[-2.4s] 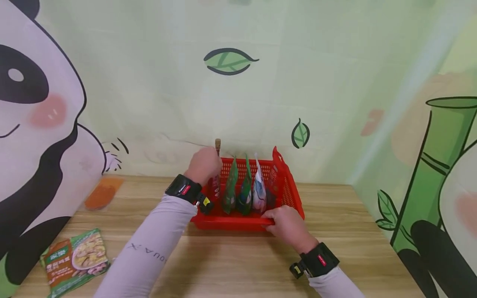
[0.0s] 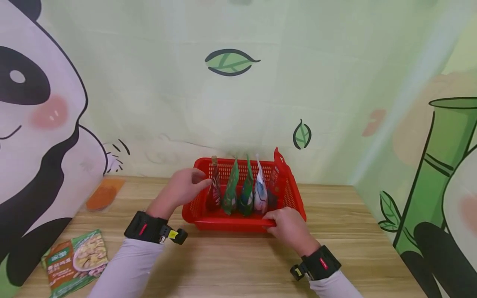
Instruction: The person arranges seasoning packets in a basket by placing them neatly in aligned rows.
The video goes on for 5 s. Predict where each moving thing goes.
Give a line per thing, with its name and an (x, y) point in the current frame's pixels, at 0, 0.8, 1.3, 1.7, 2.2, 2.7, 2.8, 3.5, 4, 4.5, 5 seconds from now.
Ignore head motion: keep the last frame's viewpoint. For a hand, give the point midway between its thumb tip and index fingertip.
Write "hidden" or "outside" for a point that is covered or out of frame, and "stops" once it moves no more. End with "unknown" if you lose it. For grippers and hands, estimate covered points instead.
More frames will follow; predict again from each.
clear packet of orange powder: (105, 195) (105, 195) (105, 195) (105, 195) (105, 195) (105, 195) (105, 195) (109, 190) (107, 190) (108, 189) (120, 179)
left hand: (206, 177) (120, 180) (98, 195) (100, 199) (101, 201) (101, 201) (101, 200) (103, 200) (104, 200) (107, 195) (123, 188)

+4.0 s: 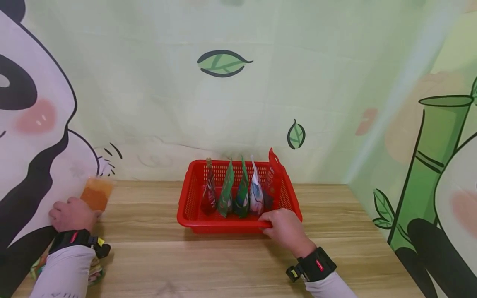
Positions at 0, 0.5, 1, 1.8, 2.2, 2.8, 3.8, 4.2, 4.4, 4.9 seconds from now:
clear packet of orange powder: (97, 195) (98, 194) (111, 184) (162, 178) (197, 194) (231, 208) (244, 214) (248, 205) (249, 203) (248, 198)
left hand: (96, 206) (99, 200) (116, 193) (168, 186) (199, 199) (227, 213) (232, 218) (234, 213) (237, 214) (242, 210)
right hand: (255, 220) (254, 220) (255, 220) (254, 220) (253, 222) (246, 211) (240, 202) (244, 193) stops

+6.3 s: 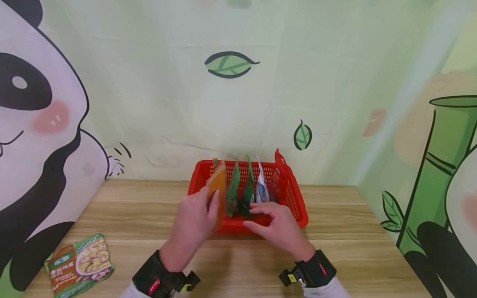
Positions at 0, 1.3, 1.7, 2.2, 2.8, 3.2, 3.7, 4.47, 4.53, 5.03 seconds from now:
clear packet of orange powder: (218, 192) (199, 184) (202, 183) (203, 188) (205, 189) (205, 188) (206, 189) (207, 177) (206, 177) (207, 185)
left hand: (218, 193) (200, 171) (203, 169) (204, 173) (206, 176) (206, 176) (207, 179) (209, 187) (209, 187) (197, 193)
right hand: (242, 212) (260, 223) stops

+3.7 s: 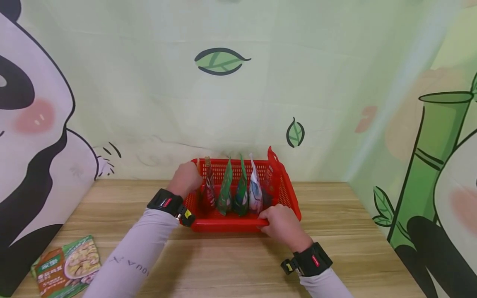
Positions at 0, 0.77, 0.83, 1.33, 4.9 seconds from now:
clear packet of orange powder: (199, 188) (199, 176) (199, 176) (200, 183) (200, 183)
left hand: (200, 178) (202, 186) (202, 186) (189, 193) (66, 266)

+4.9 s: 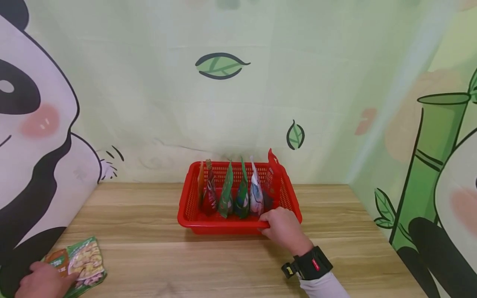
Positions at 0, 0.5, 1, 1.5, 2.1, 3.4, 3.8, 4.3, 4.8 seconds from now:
green and brown soup mix packet: (74, 267) (75, 268) (81, 266) (88, 265) (102, 260) (209, 232) (221, 225) (221, 225) (232, 210)
right hand: (254, 222) (255, 222) (254, 223) (254, 222) (255, 222) (244, 209) (230, 224) (229, 224) (235, 213)

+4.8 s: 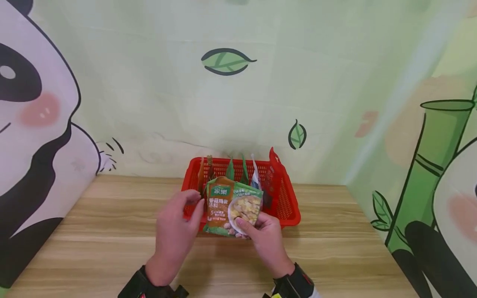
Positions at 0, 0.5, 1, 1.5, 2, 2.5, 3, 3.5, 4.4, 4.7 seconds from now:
green and brown soup mix packet: (233, 208) (228, 204) (219, 207) (217, 206) (204, 206) (194, 202) (184, 196) (180, 180) (192, 174) (193, 176)
left hand: (206, 196) (235, 205) (230, 204) (220, 203) (204, 198) (194, 195) (184, 188) (178, 175) (192, 165) (194, 166)
right hand: (234, 211) (229, 213) (217, 219) (213, 224) (239, 220) (256, 220) stops

